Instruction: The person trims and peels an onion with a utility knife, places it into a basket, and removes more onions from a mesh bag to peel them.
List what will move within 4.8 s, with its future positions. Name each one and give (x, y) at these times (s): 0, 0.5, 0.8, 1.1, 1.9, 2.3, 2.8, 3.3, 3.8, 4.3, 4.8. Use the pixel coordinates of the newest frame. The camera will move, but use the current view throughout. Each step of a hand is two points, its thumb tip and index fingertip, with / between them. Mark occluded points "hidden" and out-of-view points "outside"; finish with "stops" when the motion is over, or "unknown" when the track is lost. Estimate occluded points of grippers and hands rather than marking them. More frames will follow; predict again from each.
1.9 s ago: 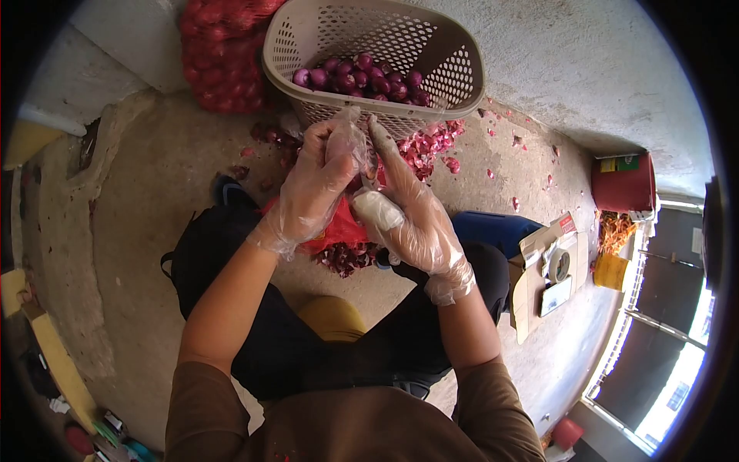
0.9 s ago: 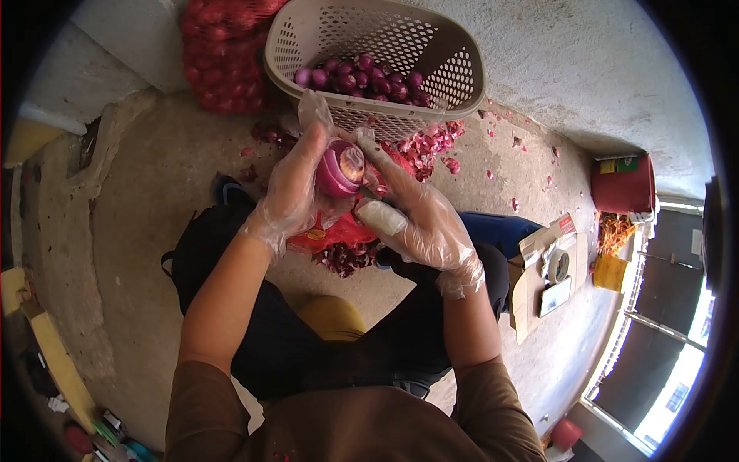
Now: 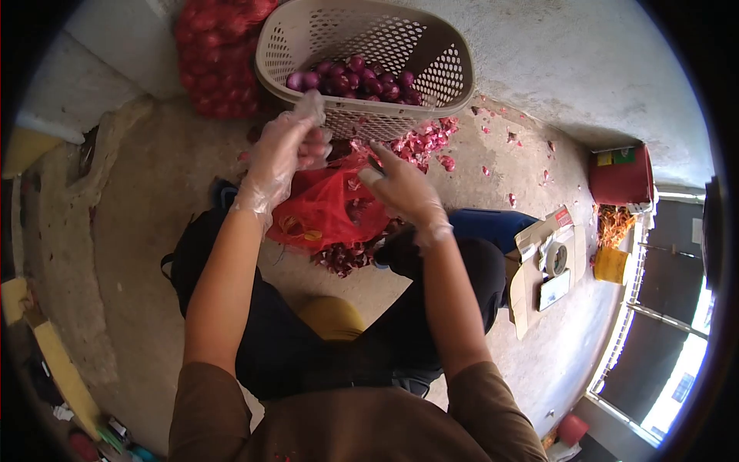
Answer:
blue-handled utility knife: hidden hidden hidden (363, 217) (253, 293) (252, 299) (321, 205) (374, 174) (409, 207) (377, 162) (355, 161)
nearly empty red mesh bag: (328, 208) (326, 203) (312, 215) (302, 209) (286, 234) (285, 228) (261, 234) (302, 166) (255, 171) stops
reddish piece of onion skin: hidden hidden hidden (326, 156) (231, 295) (230, 307) (304, 180) (371, 112) hidden hidden hidden
left hand: (310, 110)/(319, 124) (375, 239)/(360, 227) (337, 239)/(327, 237) (332, 237)/(326, 235) (302, 249)/(296, 249) (300, 246)/(294, 246) (319, 194)/(314, 195) (317, 177)/(315, 170) (331, 166)/(333, 117) (319, 114)/(339, 108) (307, 108)/(340, 105)
right hand: (365, 174)/(380, 148) (374, 187)/(393, 148) (352, 204)/(358, 179) (327, 185)/(322, 167) (219, 311)/(205, 287) (225, 314)/(214, 292) (269, 220)/(260, 175) (348, 127)/(349, 121) (371, 151)/(373, 145) (370, 153)/(372, 119) (336, 172)/(367, 116)

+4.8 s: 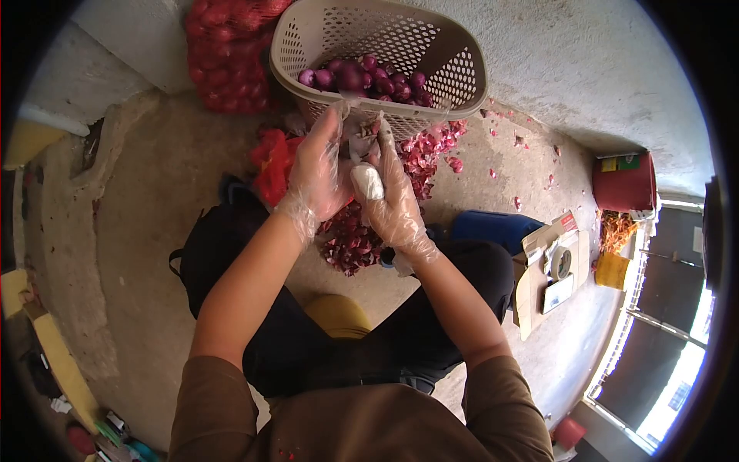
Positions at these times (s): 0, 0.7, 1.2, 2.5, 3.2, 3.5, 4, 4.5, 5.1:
blue-handled utility knife: (375, 162) (375, 148) hidden (412, 175) (414, 164) (404, 170) (395, 162) (375, 168) (378, 171)
large red onion with skin: (358, 143) (359, 146) (362, 159) (365, 145) (364, 152) (367, 149) (364, 153) (356, 153) (351, 157)
left hand: (330, 106)/(362, 105) (340, 111)/(360, 105) (348, 121)/(360, 114) (344, 119)/(375, 121) (367, 163)/(391, 136) (372, 154)/(390, 127) (349, 135)/(372, 120) (335, 115)/(364, 108) (336, 118)/(367, 120)
right hand: (357, 171)/(388, 117) (367, 163)/(373, 134) (386, 157)/(375, 149) (401, 179)/(426, 131) (399, 168)/(427, 115) (396, 179)/(417, 128) (392, 178)/(394, 127) (367, 188)/(382, 120) (365, 187)/(369, 131)

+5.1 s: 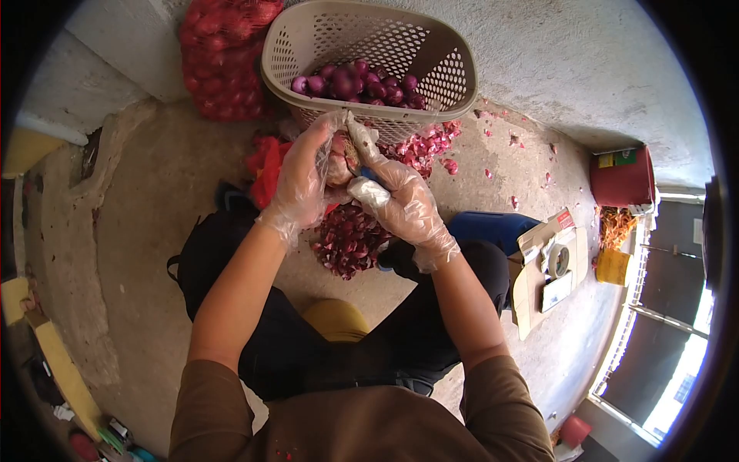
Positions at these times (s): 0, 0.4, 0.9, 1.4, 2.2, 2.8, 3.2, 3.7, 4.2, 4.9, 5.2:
blue-handled utility knife: (365, 173) (363, 172) (365, 165) (388, 152) (362, 177) (388, 167) (403, 162) (400, 177) (401, 155) (388, 169) (387, 166)
large red onion with skin: (338, 161) (335, 163) (341, 159) (341, 153) (338, 171) (339, 181) (338, 170) (352, 167) (344, 144) (352, 137) (354, 141)
left hand: (322, 123)/(353, 124) (325, 118)/(357, 121) (319, 116)/(351, 121) (309, 109)/(341, 112) (325, 121)/(357, 127) (336, 127)/(355, 127) (330, 129)/(357, 128) (353, 135)/(371, 139) (315, 118)/(353, 111) (325, 127)/(352, 93) (341, 135)/(352, 99)
right hand: (352, 189)/(354, 135) (352, 188)/(354, 139) (356, 184)/(358, 129) (379, 171)/(376, 127) (361, 197)/(350, 149) (378, 180)/(366, 143) (394, 170)/(398, 126) (394, 185)/(405, 142) (391, 169)/(406, 116) (374, 182)/(386, 114) (376, 182)/(382, 120)

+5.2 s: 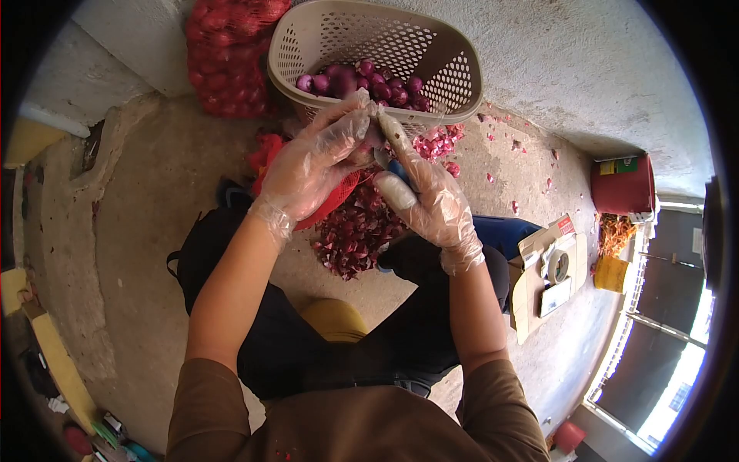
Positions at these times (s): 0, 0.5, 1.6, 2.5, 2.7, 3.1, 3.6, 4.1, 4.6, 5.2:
blue-handled utility knife: (394, 167) (402, 145) (405, 169) (404, 172) (396, 175) (386, 168) (387, 169) (391, 156) (399, 143) (410, 142)
large red onion with skin: (361, 141) (369, 135) (354, 142) (355, 155) (352, 149) (351, 143) (351, 147) (360, 147) (370, 154) (367, 144)
left hand: (349, 134)/(360, 99) (347, 129)/(359, 99) (318, 105)/(351, 91) (324, 104)/(344, 97) (322, 106)/(346, 93) (324, 110)/(353, 92) (327, 116)/(352, 102) (339, 130)/(355, 93) (354, 136)/(368, 101) (347, 141)/(365, 108)
right hand: (382, 183)/(389, 121) (398, 162)/(397, 120) (391, 185)/(414, 109) (391, 186)/(395, 123) (384, 191)/(396, 121) (378, 186)/(379, 130) (376, 181)/(390, 116) (383, 169)/(385, 118) (398, 158)/(390, 120) (408, 149)/(406, 111)

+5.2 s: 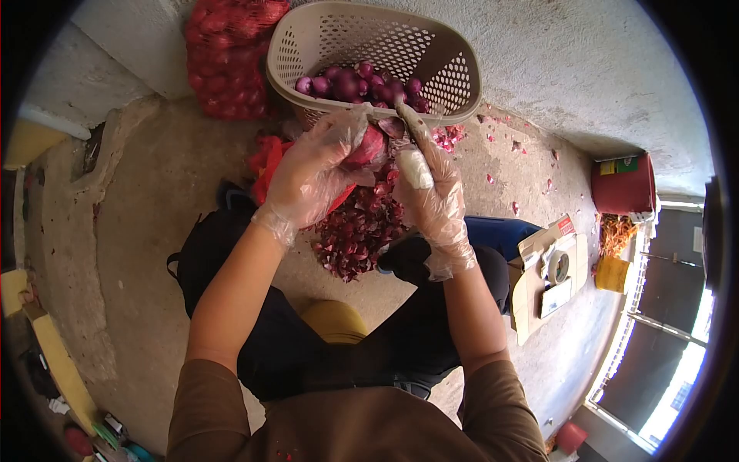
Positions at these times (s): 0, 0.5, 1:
blue-handled utility knife: (406, 143) (396, 171) (401, 148)
right hand: (404, 150)/(403, 112) (384, 185)/(408, 110) (396, 165)/(395, 122)

